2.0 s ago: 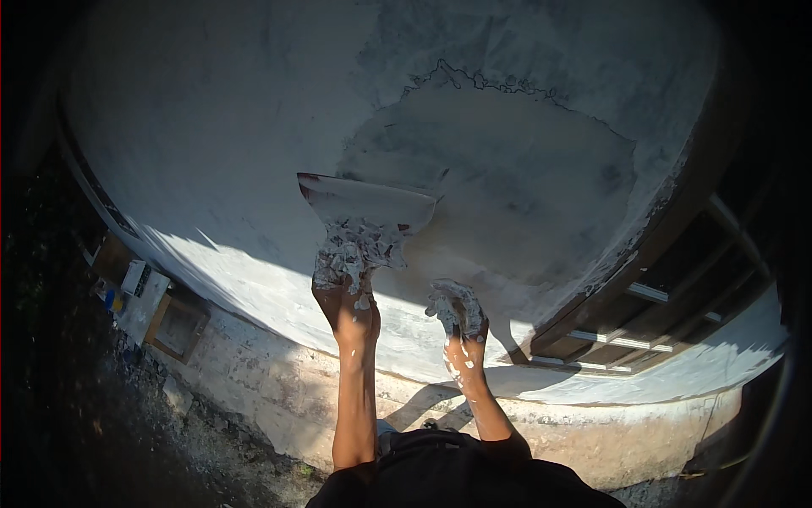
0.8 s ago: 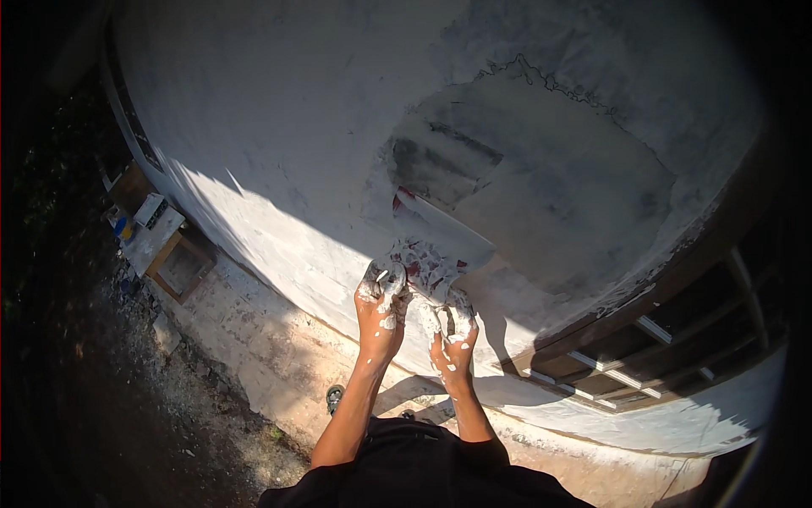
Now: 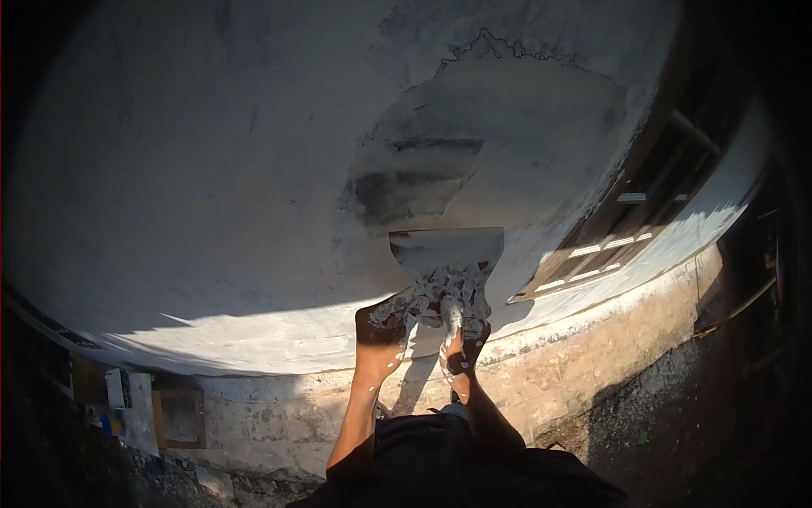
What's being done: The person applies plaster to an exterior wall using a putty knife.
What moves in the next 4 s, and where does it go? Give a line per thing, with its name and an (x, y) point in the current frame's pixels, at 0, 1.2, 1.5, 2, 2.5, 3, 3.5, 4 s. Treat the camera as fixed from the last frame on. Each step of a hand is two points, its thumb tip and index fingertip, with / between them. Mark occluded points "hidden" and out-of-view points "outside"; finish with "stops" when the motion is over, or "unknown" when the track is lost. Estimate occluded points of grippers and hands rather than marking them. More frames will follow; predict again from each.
wide plaster-covered putty knife: (447, 267) (493, 207) (356, 199) (424, 170) (503, 206) (505, 224) (438, 177) (479, 221)
left hand: (403, 321)/(407, 300) (240, 279)/(234, 252) (223, 256)/(210, 224) (240, 251)/(226, 223) (243, 245)/(231, 217) (248, 233)/(238, 202) (246, 232)/(240, 201) unknown
right hand: (468, 327)/(483, 306) (429, 239)/(431, 252) (313, 252)/(318, 256) (371, 219)/(380, 230) (465, 225)/(466, 233) (482, 257)/(485, 250) (395, 221)/(401, 220) (431, 248)/(436, 248)

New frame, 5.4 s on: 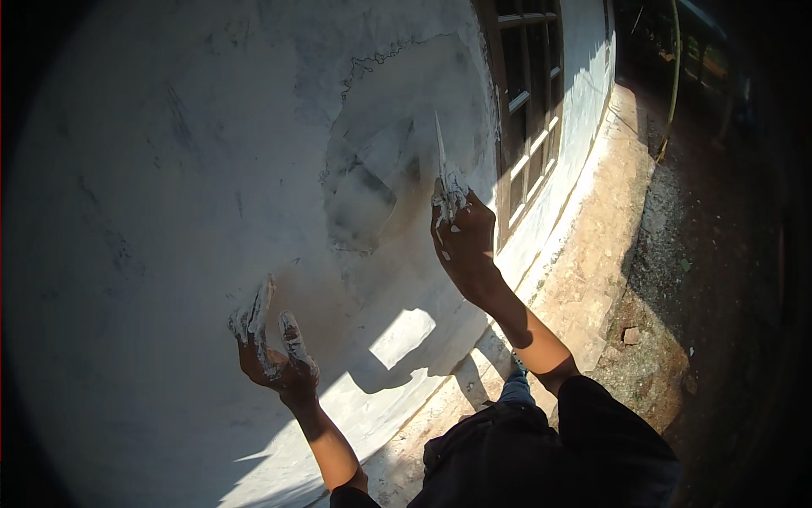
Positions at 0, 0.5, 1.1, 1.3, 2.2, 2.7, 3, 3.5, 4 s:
wide plaster-covered putty knife: (447, 170) (352, 266) (336, 242) (349, 271) (420, 203) (338, 280) (383, 216) (434, 200) (333, 268)
left hand: (290, 317)/(266, 297) (283, 320)/(264, 303) (279, 333)/(266, 313) (276, 329)/(258, 314) (277, 316)/(258, 294) (276, 312)/(261, 294) (280, 308)/(263, 291) (273, 321)/(255, 305) (284, 316)/(261, 304)
right hand: (438, 220)/(432, 208) (362, 315)/(365, 305) (336, 294)/(342, 291) (363, 310)/(363, 304) (406, 244)/(406, 246) (344, 333)/(347, 325) (375, 269)/(382, 270) (421, 237)/(422, 236) (347, 309)/(350, 301)

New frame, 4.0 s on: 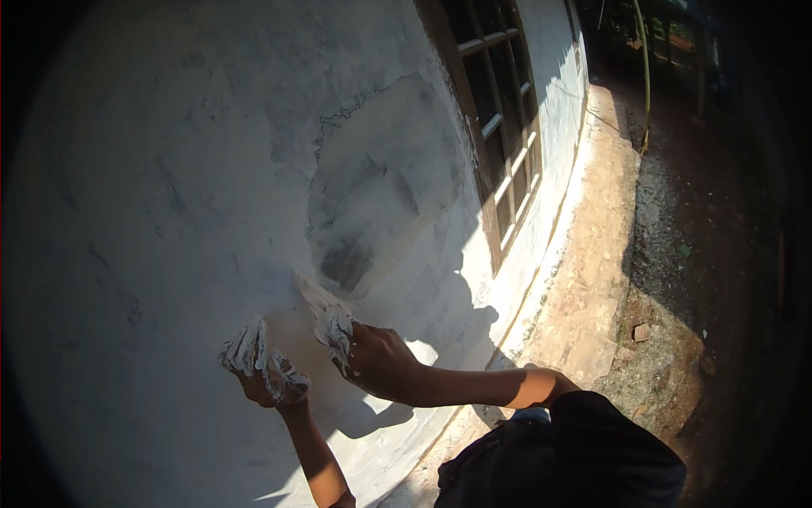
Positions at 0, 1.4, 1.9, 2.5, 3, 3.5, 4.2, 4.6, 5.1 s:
wide plaster-covered putty knife: (327, 312) (392, 291) (354, 330) (380, 218) (433, 219) (388, 275) (425, 187) (339, 329) (338, 239)
left hand: (286, 360)/(264, 351) (286, 365)/(264, 351) (292, 354)/(278, 337) (293, 352)/(280, 339) (294, 363)/(268, 350) (288, 337)/(267, 312) (280, 353)/(265, 336) (274, 360)/(262, 344) (284, 357)/(272, 346)
right hand: (344, 349)/(347, 341) (393, 334)/(388, 319) (368, 371)/(367, 361) (374, 264)/(381, 265) (426, 261)/(423, 257) (388, 312)/(384, 302) (417, 231)/(415, 227) (357, 366)/(355, 354) (347, 295)/(349, 289)

